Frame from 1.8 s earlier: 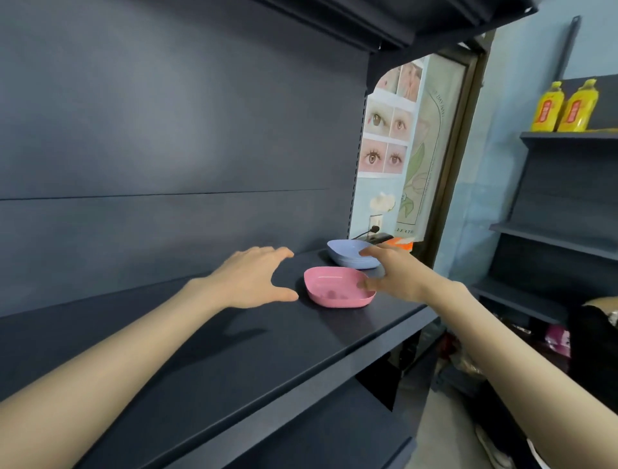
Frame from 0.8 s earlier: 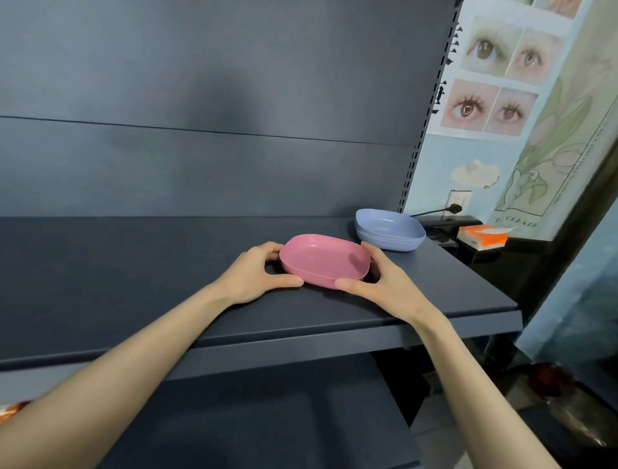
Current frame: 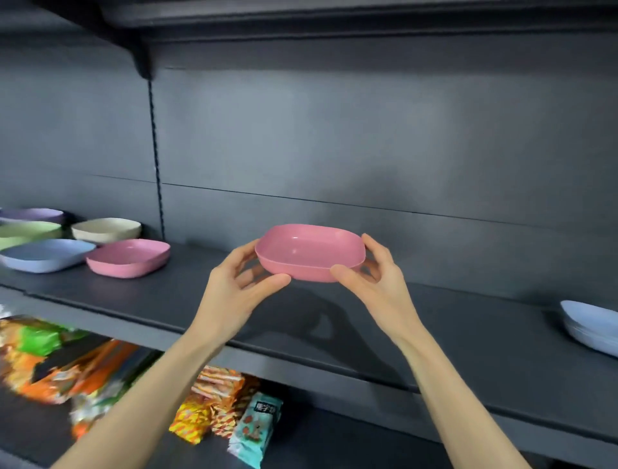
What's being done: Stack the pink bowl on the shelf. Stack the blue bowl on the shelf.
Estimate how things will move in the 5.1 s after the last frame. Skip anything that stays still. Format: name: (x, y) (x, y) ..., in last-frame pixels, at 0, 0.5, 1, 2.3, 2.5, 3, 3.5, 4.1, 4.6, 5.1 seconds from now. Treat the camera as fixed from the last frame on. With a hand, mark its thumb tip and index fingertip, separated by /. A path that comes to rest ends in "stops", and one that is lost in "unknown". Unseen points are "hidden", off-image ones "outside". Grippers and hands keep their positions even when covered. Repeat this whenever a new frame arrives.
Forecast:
pink bowl: (310, 251) (120, 245) (119, 239) (137, 253) (138, 254) (144, 256) stops
left hand: (285, 278)/(272, 239) (79, 271)/(76, 236) (85, 253)/(84, 230) (97, 257)/(108, 243) (97, 257)/(107, 242) (88, 254)/(103, 236) (166, 213)/(186, 177) (374, 280)/(395, 226) (501, 266)/(511, 222) (582, 301)/(582, 260)
right hand: (334, 270)/(355, 227) (106, 259)/(149, 225) (109, 246)/(136, 225) (122, 263)/(127, 241) (121, 263)/(129, 243) (119, 259)/(155, 245) (229, 231)/(258, 199) (486, 321)/(520, 268) (596, 285)/(616, 244) outside

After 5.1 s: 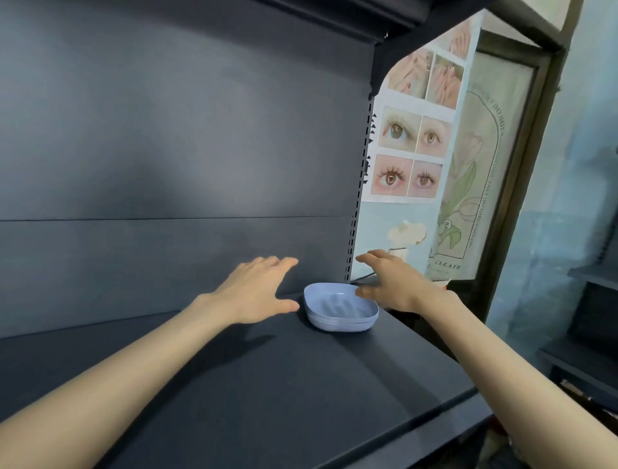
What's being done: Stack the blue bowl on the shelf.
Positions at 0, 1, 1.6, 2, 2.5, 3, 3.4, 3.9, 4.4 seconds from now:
periwinkle blue bowl stack: (340, 307) (340, 305) (249, 270) outside hidden hidden hidden hidden hidden
left hand: (302, 298)/(300, 251) (332, 329)/(311, 298) (239, 306)/(201, 258) unknown
right hand: (355, 286)/(355, 252) (366, 315)/(357, 285) (293, 276)/(280, 236) outside unknown

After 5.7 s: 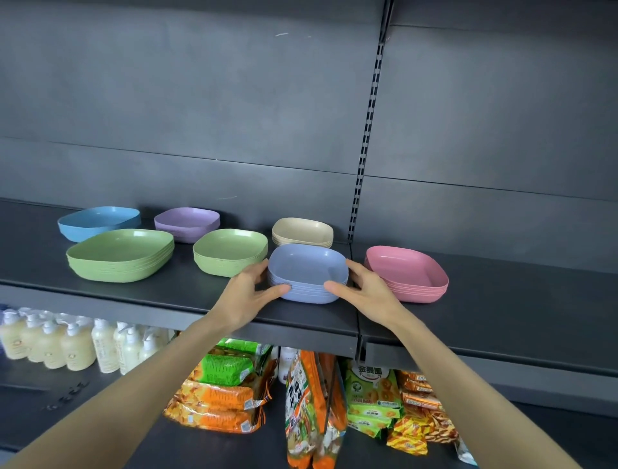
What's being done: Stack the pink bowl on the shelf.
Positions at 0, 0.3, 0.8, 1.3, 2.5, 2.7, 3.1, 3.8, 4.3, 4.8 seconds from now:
pink bowl: (408, 269) (408, 269) (408, 269) (405, 270) (305, 201) (198, 190) (3, 182) outside outside outside
stack of pink bowls: (413, 293) (413, 293) (413, 293) (408, 293) (311, 230) (203, 222) (6, 214) outside outside outside
left hand: (287, 285)/(287, 264) (286, 284)/(277, 263) (374, 264)/(372, 231) (400, 302)/(383, 268) (304, 241)/(271, 183) (183, 232)/(150, 165) outside outside outside outside
right hand: (321, 285)/(332, 259) (337, 289)/(344, 264) (431, 268)/(430, 248) (448, 292)/(440, 269) (349, 233)/(345, 186) (240, 226)/(240, 175) (40, 216)/(45, 167) outside outside outside

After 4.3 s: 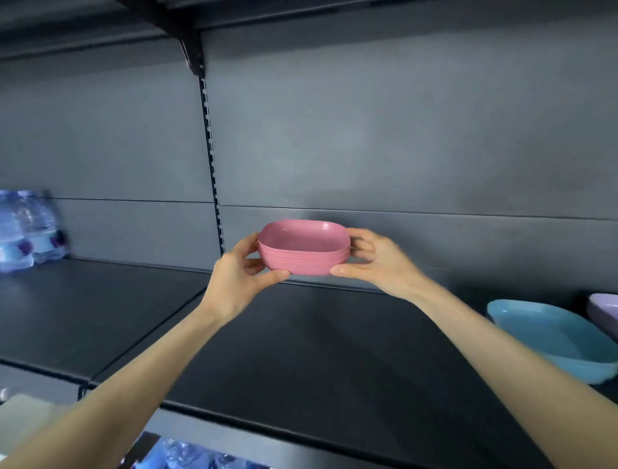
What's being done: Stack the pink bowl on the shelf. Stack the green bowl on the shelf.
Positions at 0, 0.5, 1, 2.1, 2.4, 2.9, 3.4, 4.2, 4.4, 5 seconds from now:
pink bowl: (304, 242) (282, 270) (269, 276) stops
stack of pink bowls: (304, 266) (276, 290) (264, 296) (263, 300) (262, 300) (268, 296) stops
left hand: (287, 275)/(269, 232) (260, 299)/(254, 263) (248, 304)/(241, 274) (240, 302)/(240, 278) (238, 305)/(238, 280) (245, 288)/(244, 258) (384, 262)/(385, 208) outside outside outside
right hand: (332, 273)/(337, 232) (299, 298)/(310, 263) (283, 304)/(295, 268) (278, 305)/(293, 271) (274, 304)/(290, 270) (311, 288)/(322, 255) (490, 273)/(494, 225) outside outside outside

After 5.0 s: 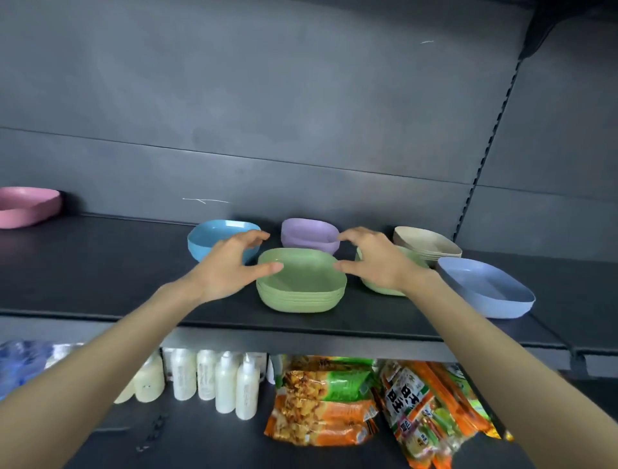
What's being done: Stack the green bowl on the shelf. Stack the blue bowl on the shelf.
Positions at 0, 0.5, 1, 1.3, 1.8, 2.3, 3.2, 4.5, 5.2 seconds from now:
stack of green bowls: (301, 279) (296, 277) (267, 243) (183, 207) (80, 196) (108, 207) (113, 220) (105, 211) (105, 211)
left hand: (282, 264)/(270, 231) (297, 301)/(278, 272) (253, 262)/(247, 237) (139, 220)/(129, 188) outside (50, 211)/(43, 191) (55, 224)/(60, 210) (28, 213)/(30, 207) (164, 177)/(180, 124)
right hand: (334, 264)/(336, 238) (325, 292)/(328, 266) (300, 253)/(303, 223) (205, 210)/(217, 182) (59, 194)/(87, 174) (88, 205)/(111, 193) (88, 222)/(111, 208) (83, 221)/(114, 204) (248, 202)/(272, 156)

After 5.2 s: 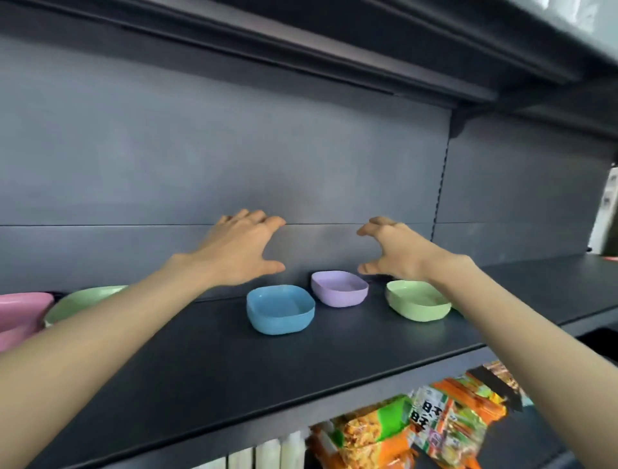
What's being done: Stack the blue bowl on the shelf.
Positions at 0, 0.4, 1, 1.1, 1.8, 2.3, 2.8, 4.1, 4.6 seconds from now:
periwinkle blue bowl stack: (471, 298) (471, 298) (471, 298) (471, 298) (471, 298) (474, 296) (481, 285) (241, 283) (195, 295)
periwinkle blue bowl stack: (474, 314) (474, 314) (474, 314) (474, 314) (474, 314) (479, 315) (485, 305) (245, 313) (197, 323)
left hand: (291, 260)/(289, 212) (427, 279)/(421, 236) (440, 264)/(433, 231) (446, 264)/(438, 233) (497, 300)/(470, 278) (514, 310)/(469, 296) (505, 307)/(481, 286) (247, 320)/(224, 283) (182, 329)/(163, 296)
right hand: (356, 268)/(355, 227) (478, 293)/(467, 252) (471, 272)/(463, 245) (476, 272)/(468, 246) (504, 292)/(488, 277) (503, 292)/(485, 276) (519, 292)/(497, 267) (271, 289)/(269, 262) (212, 303)/(221, 283)

